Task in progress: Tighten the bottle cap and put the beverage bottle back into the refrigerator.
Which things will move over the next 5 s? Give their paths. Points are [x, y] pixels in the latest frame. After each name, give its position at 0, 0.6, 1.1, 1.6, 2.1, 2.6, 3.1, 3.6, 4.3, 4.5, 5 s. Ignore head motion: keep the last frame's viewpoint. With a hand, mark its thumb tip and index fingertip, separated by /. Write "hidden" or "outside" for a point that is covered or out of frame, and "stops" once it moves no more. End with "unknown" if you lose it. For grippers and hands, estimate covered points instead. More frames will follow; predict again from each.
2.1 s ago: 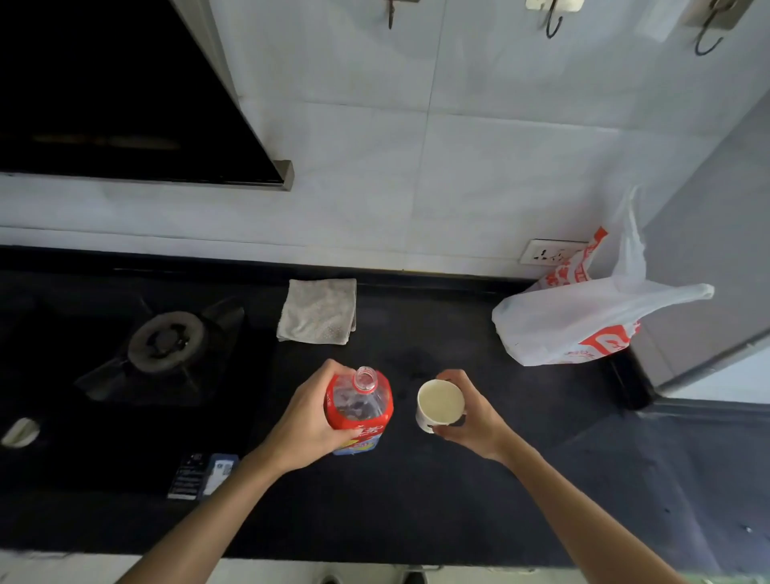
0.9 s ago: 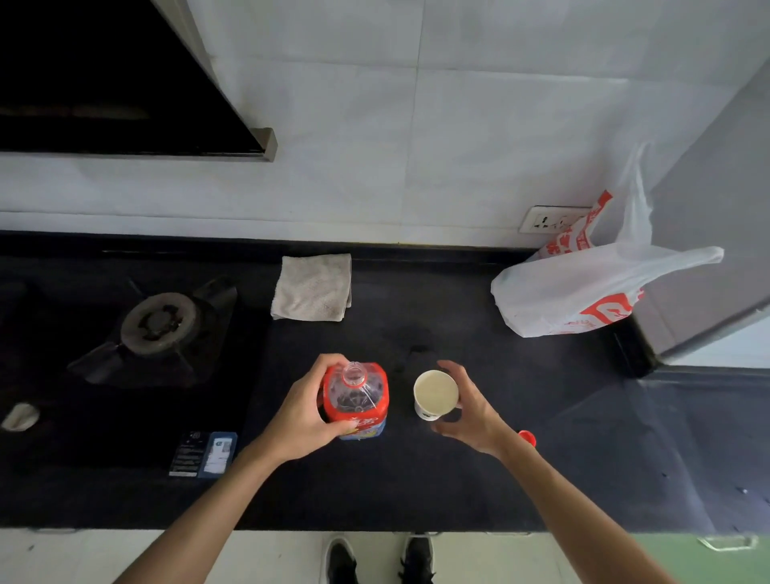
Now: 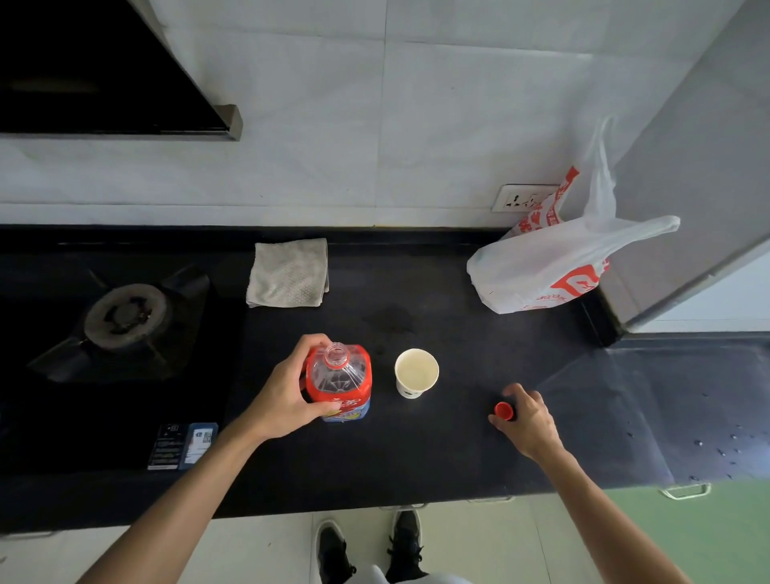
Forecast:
red bottle cap: [504, 411] [409, 344] [331, 349] [326, 362] [326, 362] [326, 364] [327, 359] [330, 364] [327, 363] [327, 360] [337, 357]
right hand: [492, 415]/[505, 397] [407, 354]/[410, 345] [332, 356]/[322, 341] [333, 366]/[316, 354] [339, 361]/[319, 353] [304, 347]/[347, 333] [320, 362]/[342, 344] [349, 363]/[322, 341] [326, 370]/[325, 340] [324, 372]/[338, 346] [327, 410]/[332, 346]

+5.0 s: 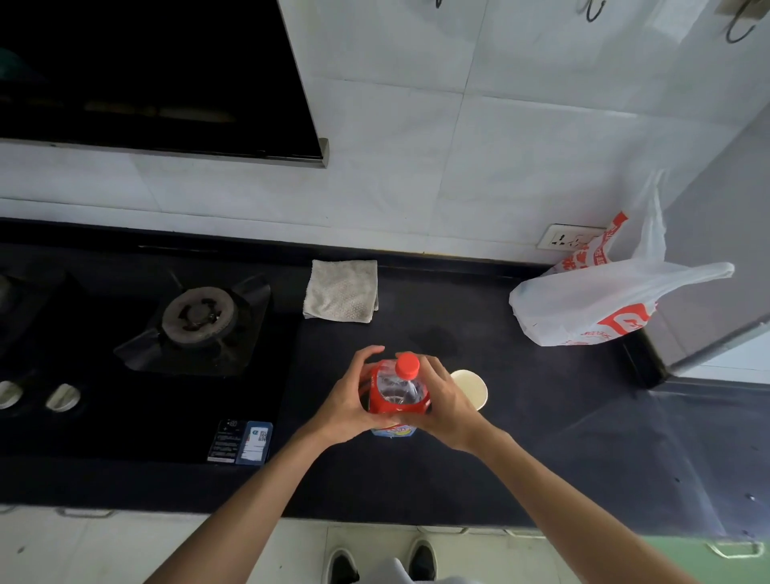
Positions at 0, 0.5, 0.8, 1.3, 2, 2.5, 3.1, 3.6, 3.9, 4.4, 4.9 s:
red-labeled iced tea bottle: [398, 396] [372, 348] [336, 272] [279, 257] hidden hidden hidden hidden hidden hidden hidden
red bottle cap: [408, 365] [379, 296] [350, 176] [245, 77] hidden hidden hidden hidden hidden hidden hidden
left hand: [407, 423]/[386, 350] [315, 351]/[336, 364] [254, 286]/[310, 300] [161, 296]/[244, 300] unknown
right hand: [389, 417]/[396, 357] [371, 363]/[378, 299] [341, 274]/[349, 200] [283, 239]/[254, 131] unknown

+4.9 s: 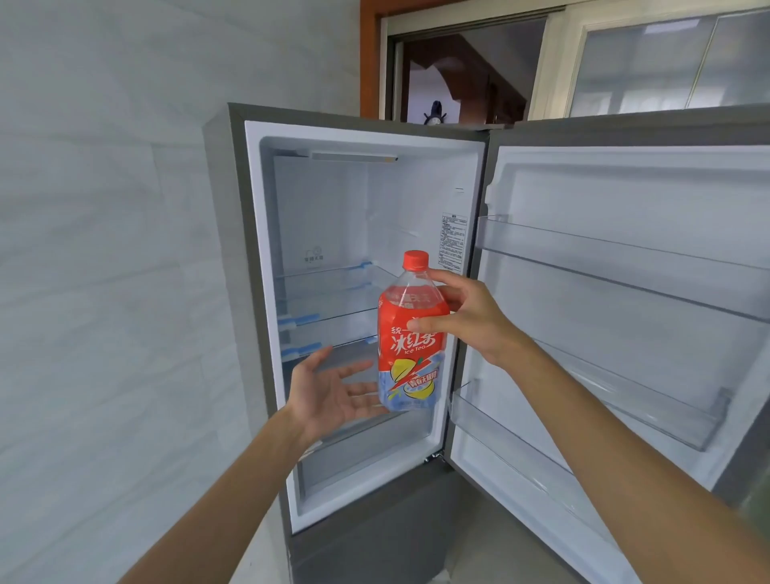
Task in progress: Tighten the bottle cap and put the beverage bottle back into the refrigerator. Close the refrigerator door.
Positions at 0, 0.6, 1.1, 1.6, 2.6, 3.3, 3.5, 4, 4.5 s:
red-labeled iced tea bottle: [413, 338] [389, 276] [361, 253] [350, 252] [338, 260] stops
red bottle cap: [415, 260] [390, 219] [361, 203] [348, 208] [336, 218] stops
left hand: [341, 344]/[377, 366] [333, 295]/[359, 306] [315, 270]/[335, 278] [313, 263]/[328, 269] [313, 265]/[323, 273] [341, 307]/[325, 297] [341, 329]/[327, 315] [354, 354]/[338, 344] [379, 384]/[359, 366]
right hand: [409, 319]/[414, 275] [387, 263]/[390, 233] [359, 241]/[359, 216] [347, 242]/[348, 219] [337, 248]/[334, 230] [358, 291]/[357, 278] [365, 318]/[367, 298] [391, 345]/[388, 319] [426, 388]/[420, 354]

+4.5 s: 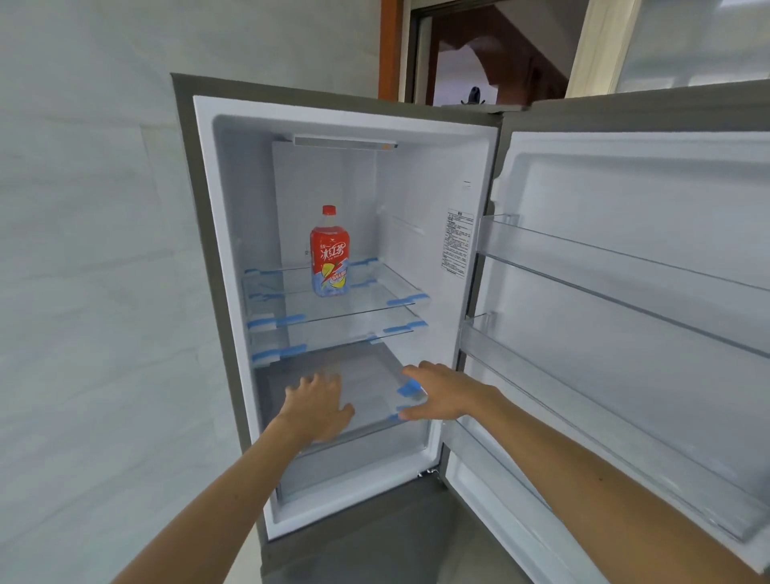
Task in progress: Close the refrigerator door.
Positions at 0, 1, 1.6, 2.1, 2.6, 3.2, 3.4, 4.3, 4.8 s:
gray refrigerator door: [626, 331] [626, 331] [626, 331] [626, 331] [626, 331] [626, 331] [626, 331] [551, 405] [451, 394]
left hand: [348, 404]/[332, 380] [329, 551]/[310, 489] outside/[293, 578] outside outside outside outside outside/[669, 490] [481, 564]/[387, 430]
right hand: [400, 415]/[402, 372] [396, 555]/[395, 466] outside/[403, 578] outside outside outside outside [742, 510]/[702, 404] [499, 482]/[530, 327]

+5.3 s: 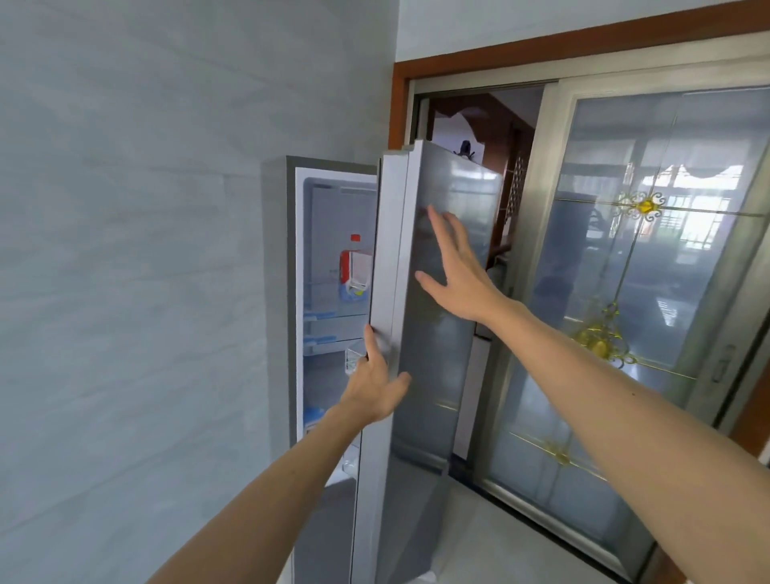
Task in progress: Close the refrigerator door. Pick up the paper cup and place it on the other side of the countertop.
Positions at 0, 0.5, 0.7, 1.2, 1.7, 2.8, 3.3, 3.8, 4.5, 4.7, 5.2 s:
gray refrigerator door: [427, 337] [409, 315] [409, 311] [409, 296] [402, 288] [399, 287] [396, 300] [396, 300] hidden hidden hidden
left hand: [409, 370]/[371, 320] [370, 343]/[325, 297] [356, 335]/[312, 293] [333, 324]/[297, 293] [319, 314]/[288, 290] [305, 324]/[282, 298] [209, 381]/[180, 358] outside unknown
right hand: [415, 272]/[431, 204] [357, 243]/[362, 198] [341, 239]/[349, 197] [320, 233]/[327, 194] [308, 232]/[313, 193] [308, 246]/[312, 207] [277, 342]/[268, 309] [55, 468]/[54, 406] unknown

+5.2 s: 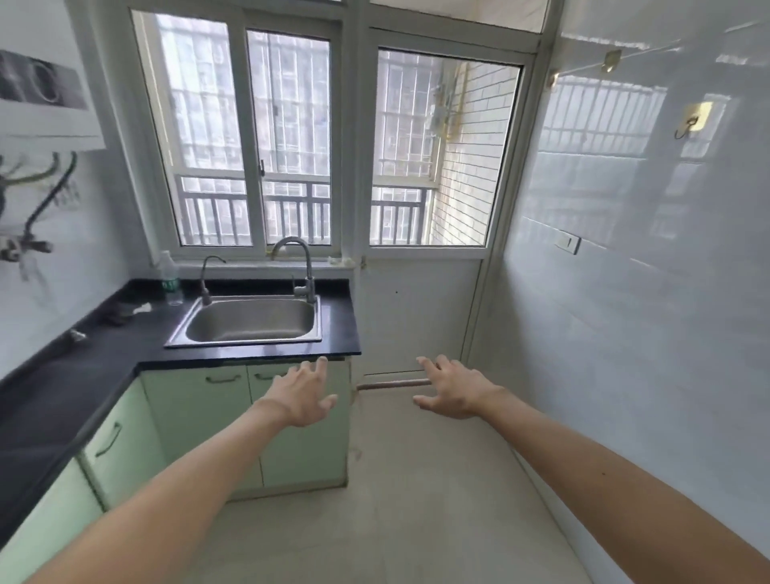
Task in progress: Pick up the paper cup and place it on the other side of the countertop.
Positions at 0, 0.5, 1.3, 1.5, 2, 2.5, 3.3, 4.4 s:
left hand: [336, 394]/[321, 357] [186, 417]/[157, 379] outside outside outside outside outside outside
right hand: [413, 396]/[421, 356] [271, 395]/[270, 355] [43, 425]/[46, 377] outside outside outside outside outside

